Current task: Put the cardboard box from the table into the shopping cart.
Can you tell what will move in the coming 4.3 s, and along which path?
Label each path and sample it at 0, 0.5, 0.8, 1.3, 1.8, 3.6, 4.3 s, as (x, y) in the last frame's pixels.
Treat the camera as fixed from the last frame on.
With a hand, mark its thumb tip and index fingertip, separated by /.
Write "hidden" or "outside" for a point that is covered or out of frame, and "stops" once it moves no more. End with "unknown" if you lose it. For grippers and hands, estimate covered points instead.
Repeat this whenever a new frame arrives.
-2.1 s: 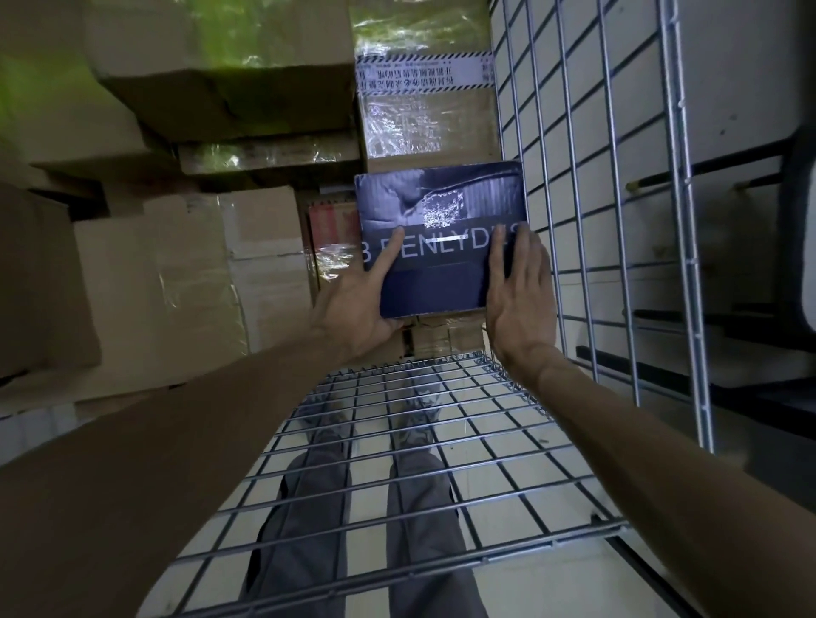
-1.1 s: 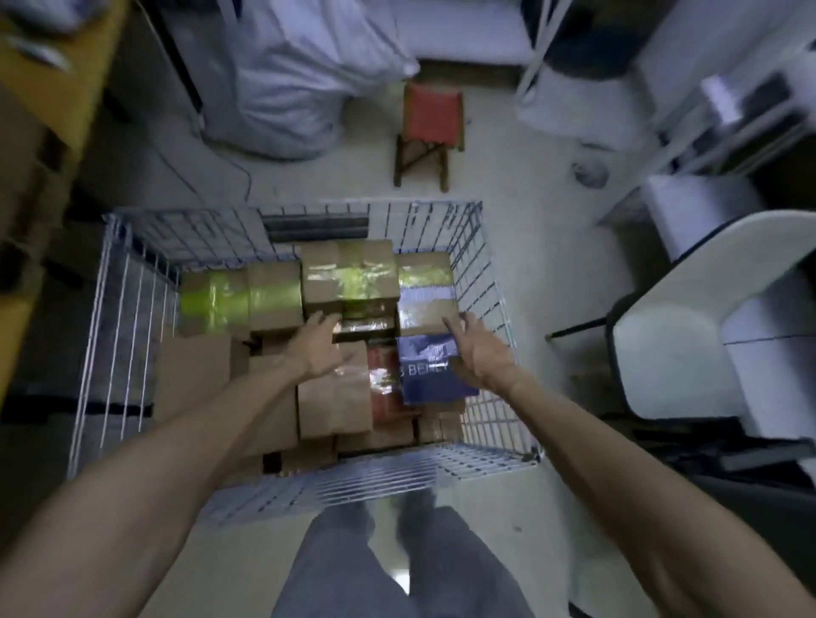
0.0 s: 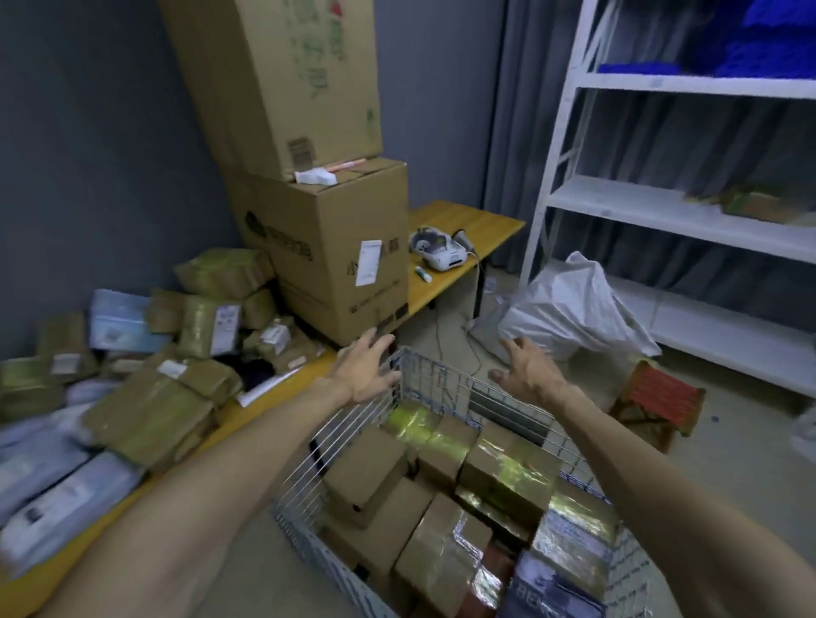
left hand: (399, 370)/(387, 334) (172, 394)/(150, 351) outside outside outside outside outside
right hand: (487, 373)/(500, 335) (314, 349)/(319, 301) (179, 367)/(191, 311) (37, 375)/(44, 323) outside outside outside

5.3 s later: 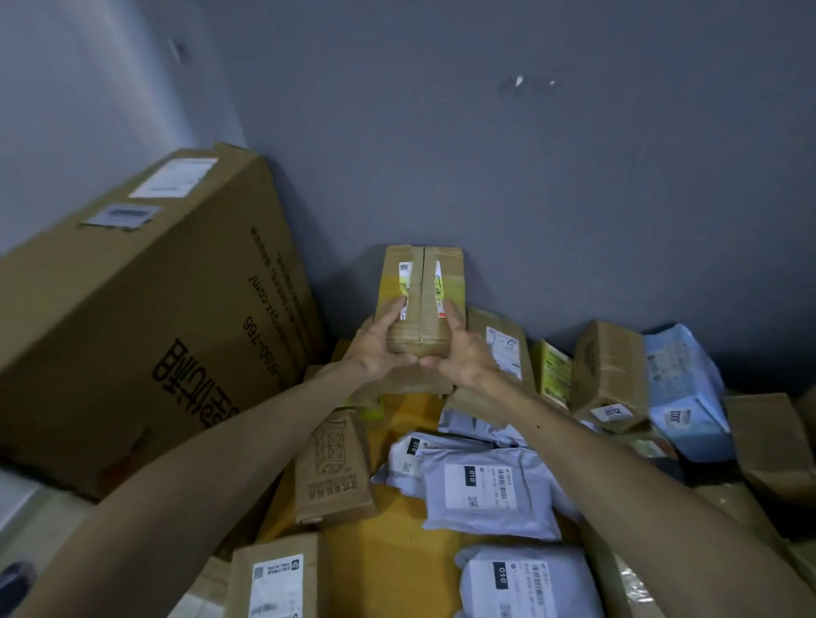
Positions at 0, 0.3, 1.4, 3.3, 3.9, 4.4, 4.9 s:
cardboard box with two narrow stickers: (421, 310) (432, 295) outside hidden outside outside outside
left hand: (418, 360)/(400, 297) (422, 350)/(409, 275) outside unknown
right hand: (422, 358)/(450, 297) (438, 356)/(466, 282) outside unknown

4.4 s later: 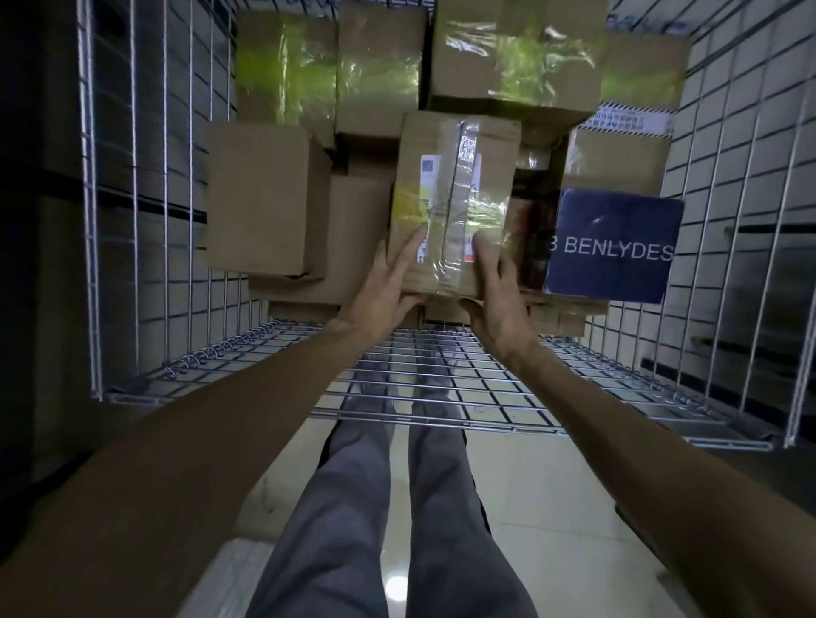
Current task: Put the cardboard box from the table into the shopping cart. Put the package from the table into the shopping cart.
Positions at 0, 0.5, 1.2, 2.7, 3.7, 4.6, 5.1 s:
cardboard box with two narrow stickers: (454, 206) (449, 193) (397, 197) (329, 235) stops
right hand: (474, 249)/(467, 245) (479, 261)/(475, 210) (406, 245)/(455, 189) (279, 147)/(296, 19) unknown

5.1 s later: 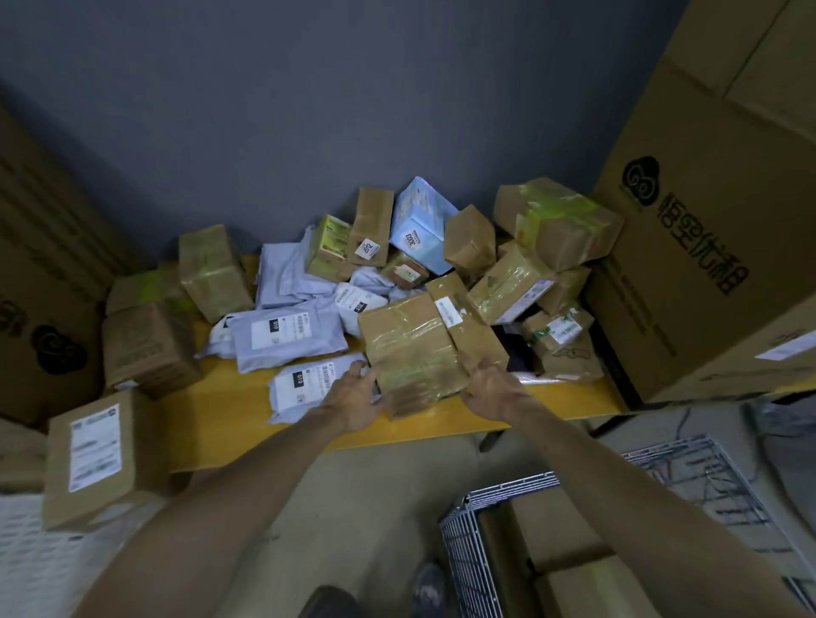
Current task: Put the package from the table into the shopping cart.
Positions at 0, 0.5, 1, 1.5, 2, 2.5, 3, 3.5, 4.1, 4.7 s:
flat cardboard package with yellow tape: (412, 353) (411, 348) (403, 350) (402, 346) (403, 345) (383, 293) (390, 254) (532, 329) outside outside
left hand: (392, 393)/(387, 359) (410, 413)/(399, 374) (390, 420)/(388, 364) (396, 402)/(379, 348) (397, 386)/(377, 336) (380, 351)/(351, 286) (366, 331)/(346, 250) (484, 408)/(490, 312) (744, 570)/(781, 475) (792, 588)/outside
right hand: (462, 393)/(462, 348) (452, 409)/(456, 364) (433, 411)/(442, 363) (421, 393)/(438, 346) (420, 386)/(433, 335) (406, 348)/(426, 289) (405, 326)/(437, 265) (533, 423)/(595, 366) outside outside

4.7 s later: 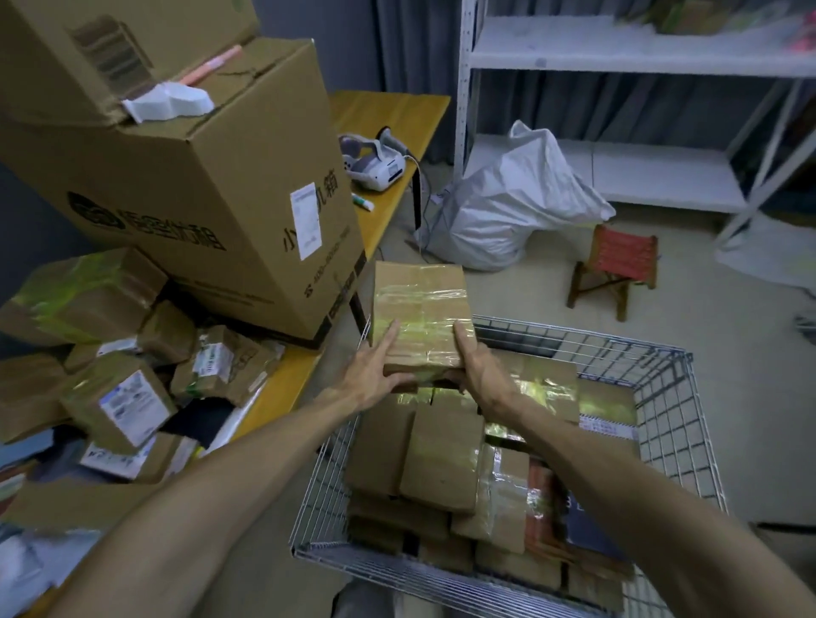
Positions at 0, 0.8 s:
flat cardboard package with yellow tape: (422, 316) (409, 337)
left hand: (413, 374)/(393, 316) (391, 383)/(386, 338)
right hand: (439, 352)/(445, 335) (421, 372)/(422, 347)

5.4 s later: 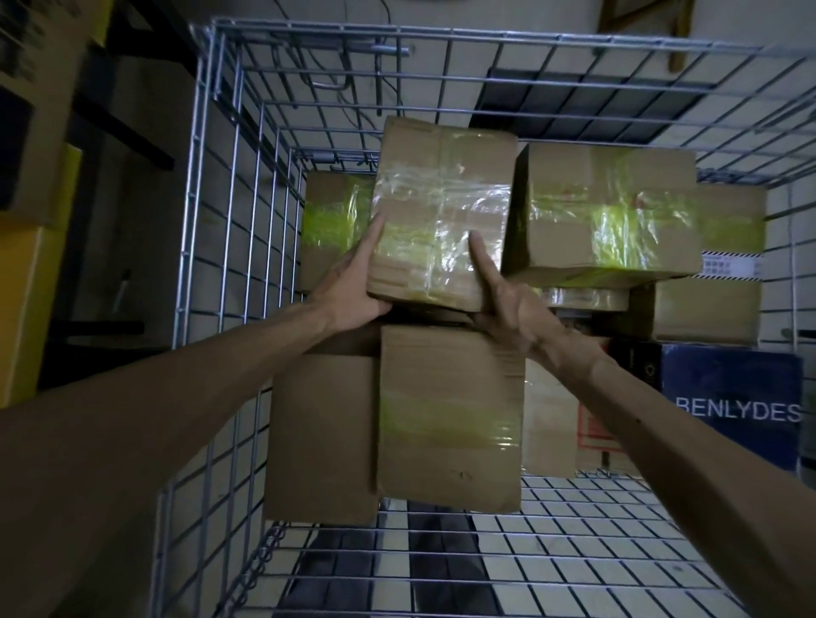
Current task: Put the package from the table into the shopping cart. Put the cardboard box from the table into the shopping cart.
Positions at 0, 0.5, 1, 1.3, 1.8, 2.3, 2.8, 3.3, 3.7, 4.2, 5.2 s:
cardboard box with two narrow stickers: (451, 418) (451, 418) (451, 418) (451, 418) (453, 412) (454, 407) (456, 388) (453, 398) (453, 398) (453, 398) hidden
flat cardboard package with yellow tape: (441, 214) (347, 216) (349, 217) (349, 219) (347, 218) (347, 218) (347, 218) (347, 218) (347, 218) (347, 218) hidden
plain brown cardboard box: (324, 437) (324, 437) (324, 437) (324, 437) (324, 435) (324, 437) (329, 384) (324, 394) (324, 394) (324, 394) hidden
left hand: (386, 308)/(383, 205) (295, 286)/(296, 214) (307, 301)/(331, 222) (321, 289)/(336, 212) (348, 473)/(354, 390) (362, 521)/(349, 424) (350, 465)/(360, 369) (311, 539)/(322, 400) unknown

